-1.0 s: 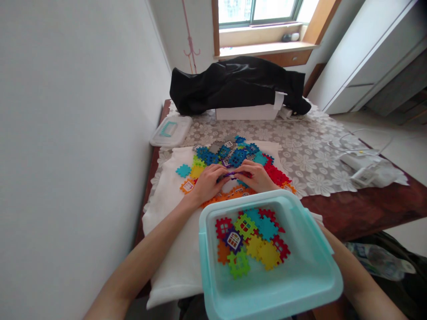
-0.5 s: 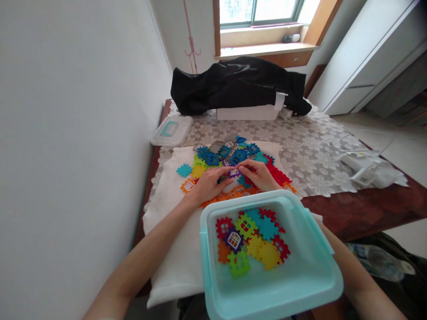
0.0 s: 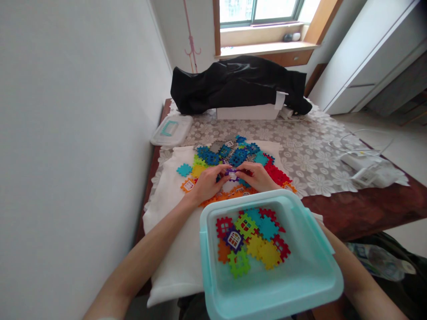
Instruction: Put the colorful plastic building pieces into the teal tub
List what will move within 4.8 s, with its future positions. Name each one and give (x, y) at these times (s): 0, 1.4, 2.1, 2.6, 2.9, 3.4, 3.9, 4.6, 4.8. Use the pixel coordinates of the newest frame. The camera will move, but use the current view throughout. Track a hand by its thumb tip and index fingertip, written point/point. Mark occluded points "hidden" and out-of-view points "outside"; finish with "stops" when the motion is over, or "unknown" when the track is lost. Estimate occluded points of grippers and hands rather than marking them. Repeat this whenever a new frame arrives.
purple piece with white window: (232, 175) (237, 222) stops
blue building piece: hidden hidden hidden (234, 166) (233, 166) (236, 170) (242, 159) (255, 191) (261, 198)
left hand: (230, 177)/(232, 168) (227, 180)/(230, 176) (227, 180)/(234, 178) (227, 181)/(231, 172) (227, 179)/(231, 171) (229, 178)/(233, 171) (226, 176)/(228, 166) (227, 176)/(229, 172) (227, 175)/(229, 173)
right hand: (235, 174)/(235, 175) (247, 176)/(239, 183) (238, 176)/(237, 159) (236, 176)/(233, 161) (236, 172)/(234, 168) (240, 173)/(231, 166) (244, 161)/(249, 156) (256, 184)/(254, 183) (260, 189)/(259, 189)

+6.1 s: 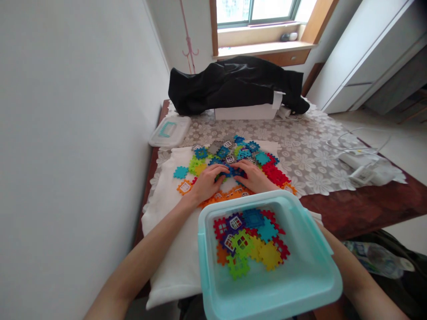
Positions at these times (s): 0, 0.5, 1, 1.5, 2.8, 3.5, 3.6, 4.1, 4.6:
blue building piece: (232, 172) (231, 172) (230, 175) (230, 172) (266, 217) stops
lime green window piece: hidden hidden hidden hidden (224, 176) (230, 176) (229, 176) (237, 169) (252, 203)
right hand: (235, 177)/(229, 168) (234, 177)/(230, 165) (234, 176)/(233, 172) (234, 174)/(235, 175) (253, 188)/(250, 196) (231, 176)/(234, 177) (231, 176)/(235, 177) (243, 166)/(247, 169) (257, 195)/(255, 196)

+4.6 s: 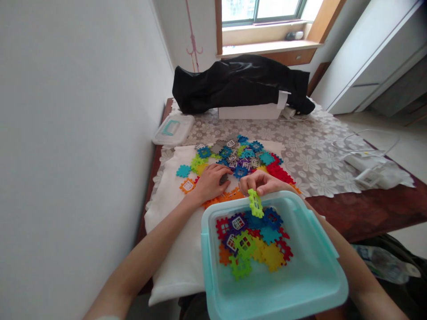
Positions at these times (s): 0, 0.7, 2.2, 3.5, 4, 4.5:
lime green window piece: (256, 203) (246, 222) stops
blue window piece: hidden (238, 174) (232, 170) (227, 205) (229, 226) (229, 226)
left hand: (227, 182)/(233, 175) (229, 180)/(232, 176) (229, 174)/(229, 175) (225, 195)/(225, 198) (232, 196)/(236, 196) (235, 185)/(240, 175)
right hand: (261, 195)/(258, 196) (235, 182)/(230, 170) (236, 173)/(236, 170) (237, 174)/(235, 168) (240, 174)/(237, 162) (239, 174)/(237, 164)

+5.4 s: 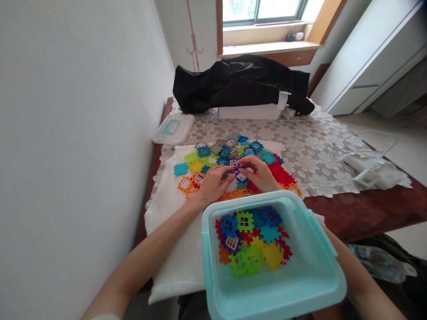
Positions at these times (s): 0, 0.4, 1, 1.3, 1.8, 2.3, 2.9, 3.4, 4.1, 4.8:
purple piece with white window: (240, 175) (237, 174) (236, 209) (225, 227) stops
blue building piece: hidden hidden hidden hidden hidden hidden (233, 167) (234, 167) (235, 163) (242, 160)
purple piece with white window: (234, 164) (234, 164) (234, 164) (234, 164) (234, 164) (235, 169) (240, 171) (242, 173) (240, 173) (237, 172)
left hand: (235, 177)/(236, 172) (234, 173)/(233, 176) (234, 198)/(233, 202) (237, 200)/(247, 197) (232, 179)/(228, 164) (232, 176)/(231, 170) (233, 175)/(235, 172) (236, 179)/(237, 175) (231, 171)/(230, 163) (228, 169)/(227, 166)
right hand: (240, 170)/(238, 165) (243, 165)/(241, 164) (242, 172)/(238, 160) (243, 169)/(239, 158) (241, 171)/(242, 159) (238, 176)/(236, 162) (236, 174)/(233, 163) (235, 177)/(233, 173) (241, 170)/(236, 162) (248, 162)/(247, 160)

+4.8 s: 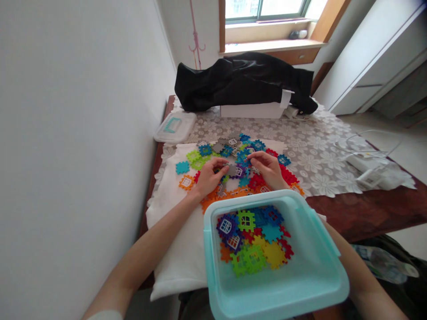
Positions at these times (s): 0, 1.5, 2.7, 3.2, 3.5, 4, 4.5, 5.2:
blue building piece: (244, 158) (272, 241) (272, 241) (272, 241) (272, 241) (272, 241) (272, 241) hidden
gray building piece: (231, 169) (234, 171) (254, 175) (262, 239) (262, 239) (262, 239) (262, 239) hidden
purple piece with white window: (239, 172) (239, 172) (239, 172) (239, 172) (240, 173) (241, 174) (248, 175) (267, 241)
left hand: (229, 168)/(228, 165) (231, 169)/(228, 168) (230, 179)/(233, 175) (231, 177)/(233, 175) (229, 176)/(234, 174) (233, 178)/(234, 175) (234, 176)/(234, 175) (228, 172)/(232, 172)
right hand: (250, 161)/(248, 158) (245, 175)/(243, 173) (257, 172)/(256, 167) (262, 189)/(258, 197) (236, 175)/(235, 170) (236, 179)/(234, 170) (260, 175)/(250, 174) (267, 193)/(256, 198)

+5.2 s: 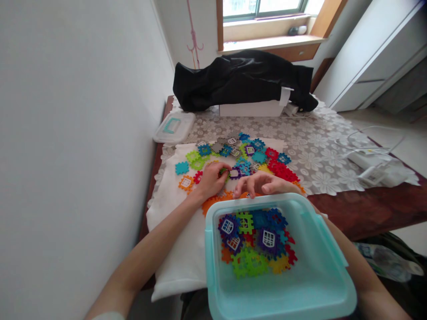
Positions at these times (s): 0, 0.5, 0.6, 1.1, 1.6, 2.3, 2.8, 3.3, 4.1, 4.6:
pile of colorful building pieces: (246, 168) (245, 172) (244, 173) (245, 172) (243, 173) (245, 174) (240, 175) (239, 173) stops
left hand: (228, 172)/(232, 172) (215, 158)/(219, 159) (202, 154)/(205, 155) (213, 156)/(218, 162) (212, 156)/(219, 163) (212, 156)/(218, 164) (212, 157)/(218, 164) (213, 156)/(219, 163) (212, 209)/(208, 181) (215, 213)/(208, 181)
right hand: (266, 193)/(255, 198) (233, 196)/(226, 171) (234, 202)/(223, 177) (240, 174)/(235, 165) (310, 190)/(304, 177) (287, 196)/(284, 179) (247, 182)/(241, 160) (262, 191)/(255, 172) (261, 196)/(250, 175) (267, 198)/(256, 186)

